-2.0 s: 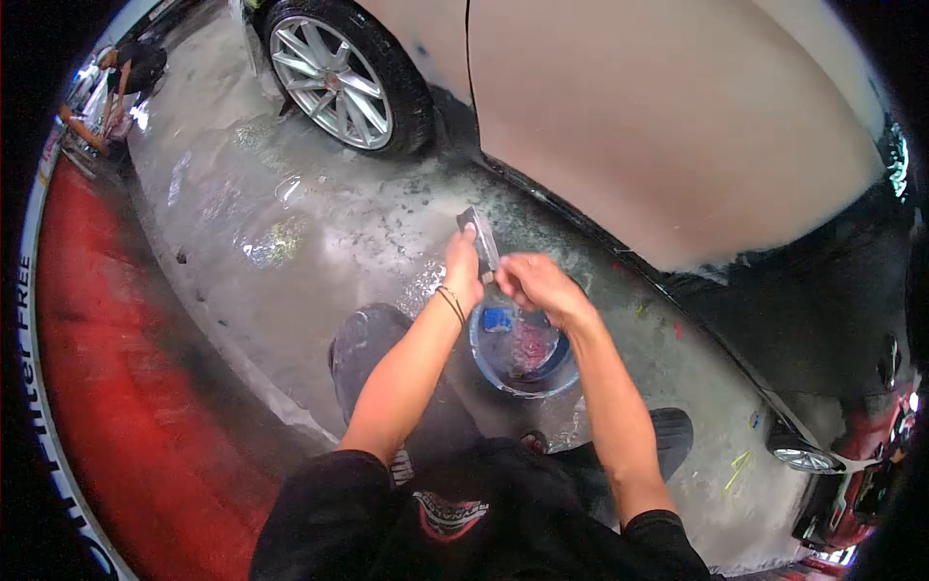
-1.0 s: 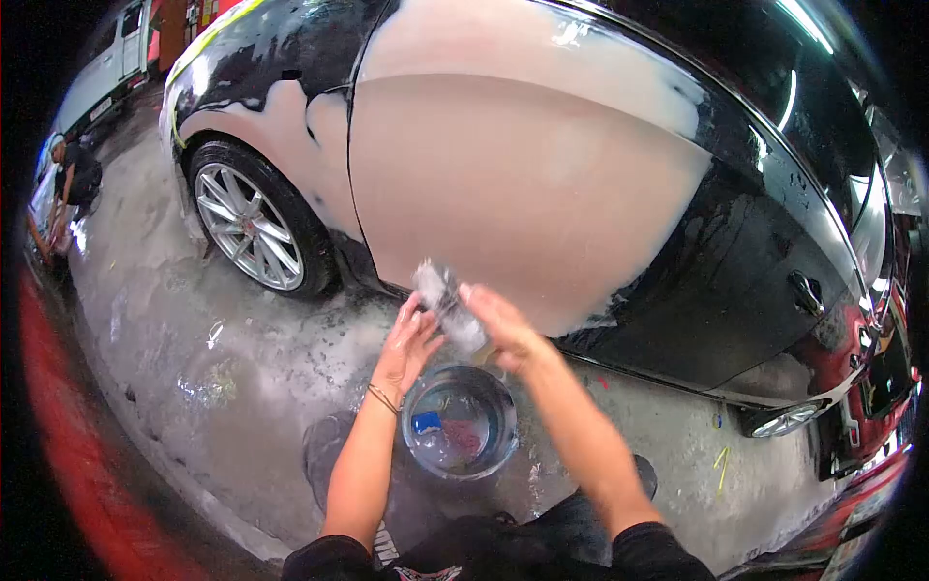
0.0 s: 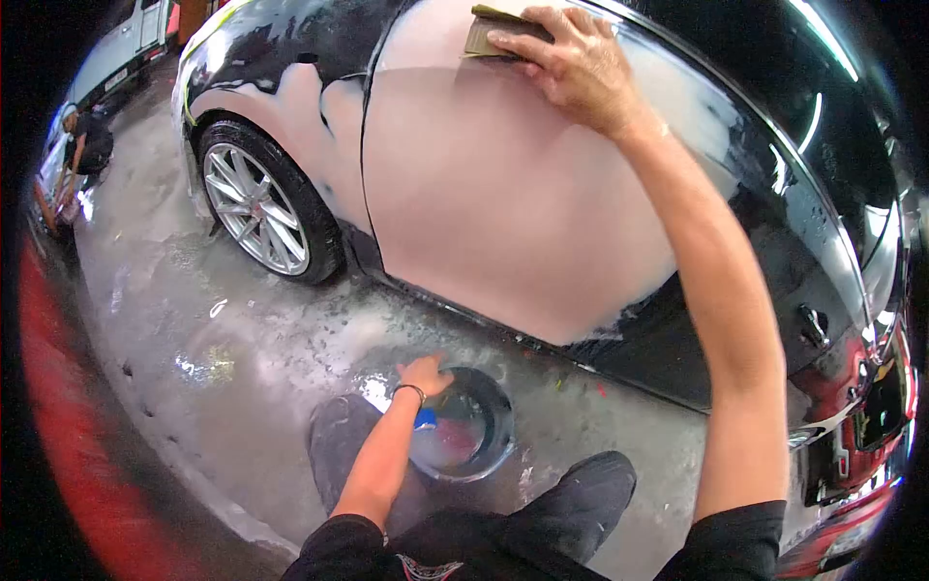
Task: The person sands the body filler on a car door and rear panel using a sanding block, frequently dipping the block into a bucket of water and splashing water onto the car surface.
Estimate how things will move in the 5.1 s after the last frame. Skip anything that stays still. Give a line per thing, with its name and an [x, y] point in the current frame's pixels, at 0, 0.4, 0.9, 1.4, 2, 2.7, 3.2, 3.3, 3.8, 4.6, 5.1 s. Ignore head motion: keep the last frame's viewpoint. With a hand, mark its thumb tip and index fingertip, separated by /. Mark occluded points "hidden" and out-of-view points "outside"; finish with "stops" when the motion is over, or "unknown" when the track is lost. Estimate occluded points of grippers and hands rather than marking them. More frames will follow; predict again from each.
sandpaper-wrapped sanding block: [504, 35] [641, 89] [701, 180] [641, 517] [335, 76] outside outside outside [624, 17] [705, 67] [663, 42]
left hand: [450, 380]/[442, 356] [332, 362]/[321, 345] outside [104, 199]/[107, 215] outside outside outside outside outside outside outside
right hand: [532, 65]/[496, 38] [670, 118]/[644, 82] [730, 229]/[702, 164] [640, 530]/[640, 502] [345, 63]/[399, 86] outside outside outside/[611, 1] [608, 4]/[646, 30] [678, 45]/[716, 73] [638, 24]/[668, 51]

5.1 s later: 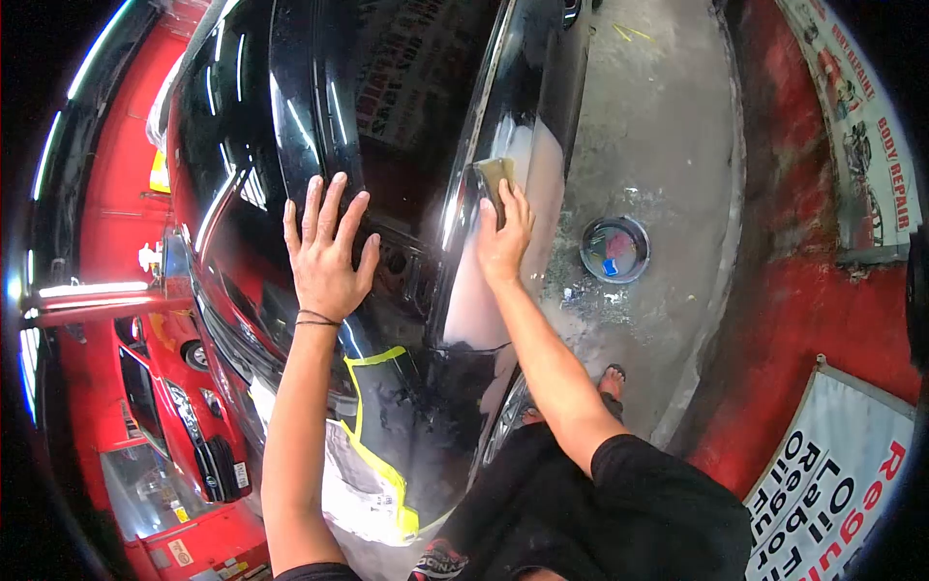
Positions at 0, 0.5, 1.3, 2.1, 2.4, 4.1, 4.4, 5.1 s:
sandpaper-wrapped sanding block: [498, 186] [483, 234] [514, 185] [508, 247] [456, 333] [448, 349] [448, 340] [449, 317]
left hand: [369, 236]/[363, 193] [369, 235]/[367, 192] [372, 229]/[372, 191] [374, 235]/[370, 203] [371, 246]/[360, 215] [357, 241]/[347, 212] unknown
right hand: [485, 203]/[503, 183] [481, 248]/[496, 223] [502, 205]/[517, 189] [499, 262]/[512, 247] [456, 342]/[466, 324] [444, 362]/[436, 347] unknown

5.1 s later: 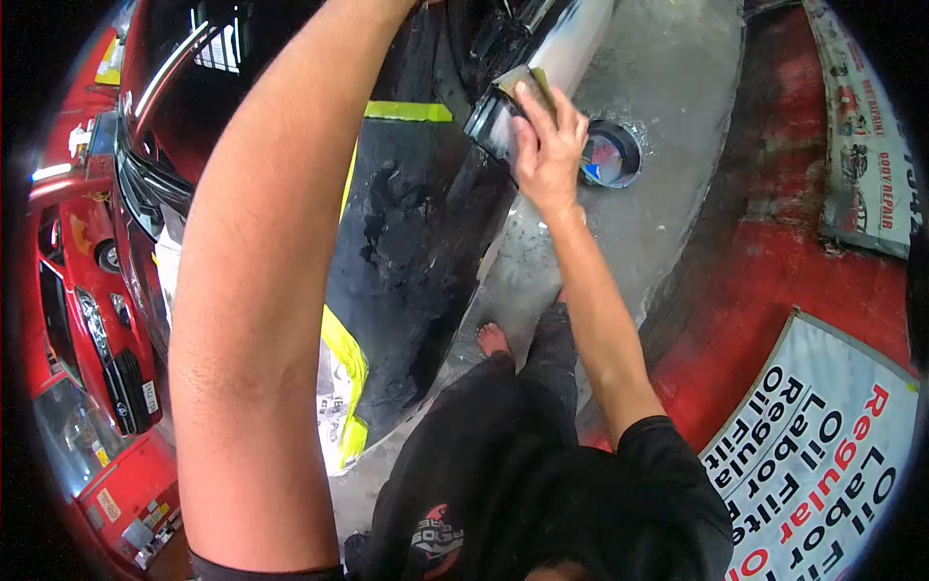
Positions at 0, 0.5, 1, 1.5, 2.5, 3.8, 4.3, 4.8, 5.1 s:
sandpaper-wrapped sanding block: [525, 96] [542, 95] [523, 123] [517, 140] [552, 113] [581, 59] [570, 51] outside outside
right hand: [520, 125]/[520, 92] [527, 115]/[535, 83] [509, 149]/[513, 114] [497, 167]/[505, 132] [535, 129]/[556, 113] [568, 62]/[585, 55] [556, 58]/[579, 42] outside outside

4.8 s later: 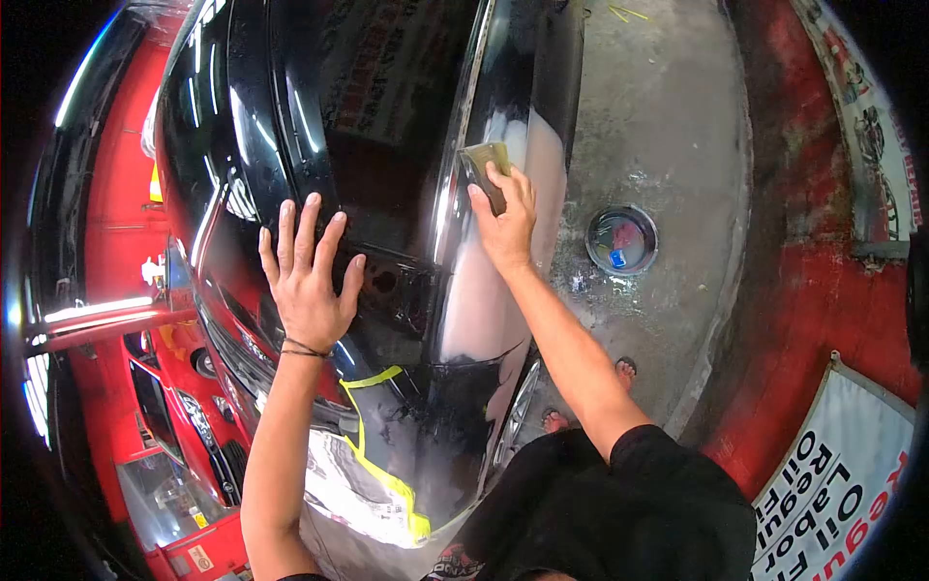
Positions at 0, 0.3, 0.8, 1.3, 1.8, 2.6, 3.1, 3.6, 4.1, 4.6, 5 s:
sandpaper-wrapped sanding block: [489, 170] [523, 144] [602, 287] hidden hidden [808, 198] [819, 163] [795, 90] [766, 33] outside outside
left hand: [351, 256]/[341, 215] [347, 258]/[337, 216] [344, 274]/[328, 233] [595, 369]/[580, 365] [629, 297]/[633, 312] unknown
right hand: [478, 182]/[495, 163] [506, 157]/[520, 144] [593, 312]/[602, 285] [731, 424]/[727, 422] [801, 283]/[798, 280] [809, 205]/[808, 204] [818, 165]/[817, 164] [806, 90]/[805, 94] [767, 33]/[764, 34] outside outside

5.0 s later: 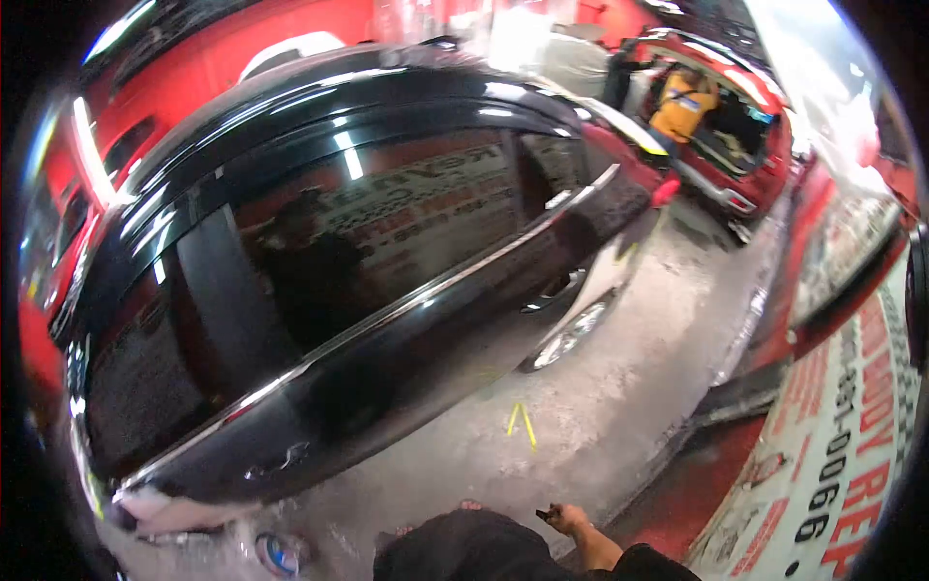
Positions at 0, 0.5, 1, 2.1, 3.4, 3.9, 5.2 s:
sandpaper-wrapped sanding block: [547, 514] [510, 478] [394, 517] outside outside [160, 538] [140, 511]
left hand: outside/[448, 526] [339, 576]/[337, 577] outside outside outside [169, 530]/[171, 529] [141, 509]/[137, 511]
right hand: [540, 517]/[550, 510] [504, 481]/[523, 477] [389, 524]/[387, 511] [222, 579]/outside [271, 573]/[269, 571] [155, 554]/[162, 550] [92, 476]/[90, 480]

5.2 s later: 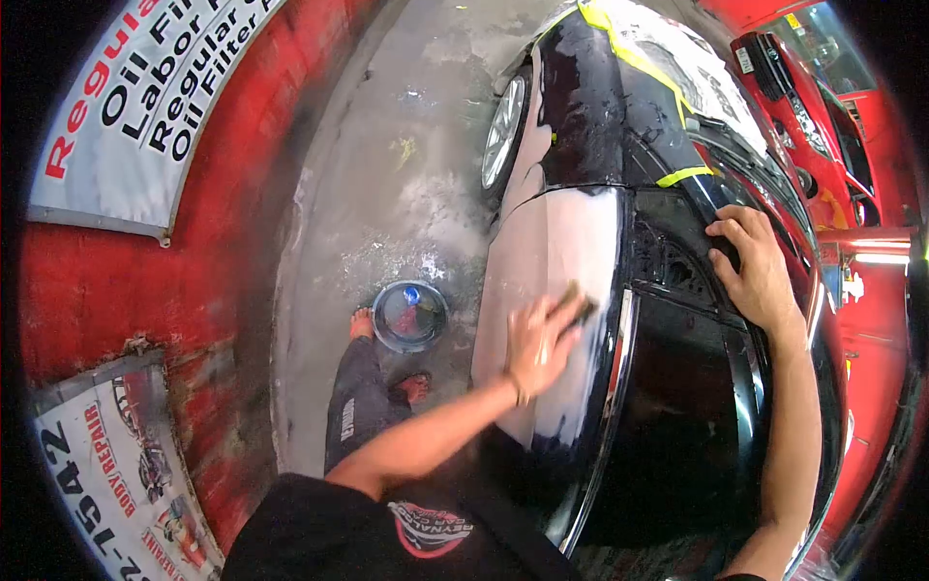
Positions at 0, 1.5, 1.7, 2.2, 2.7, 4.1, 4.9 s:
sandpaper-wrapped sanding block: [575, 308] [557, 291] [554, 203] [568, 192] [600, 190] [608, 213] [604, 226]
left hand: [576, 323]/[580, 285] [565, 297]/[557, 263] [562, 222]/[553, 199] [576, 220]/[568, 191] [604, 229]/[608, 194] [602, 252]/[610, 218] [616, 252]/[598, 226]

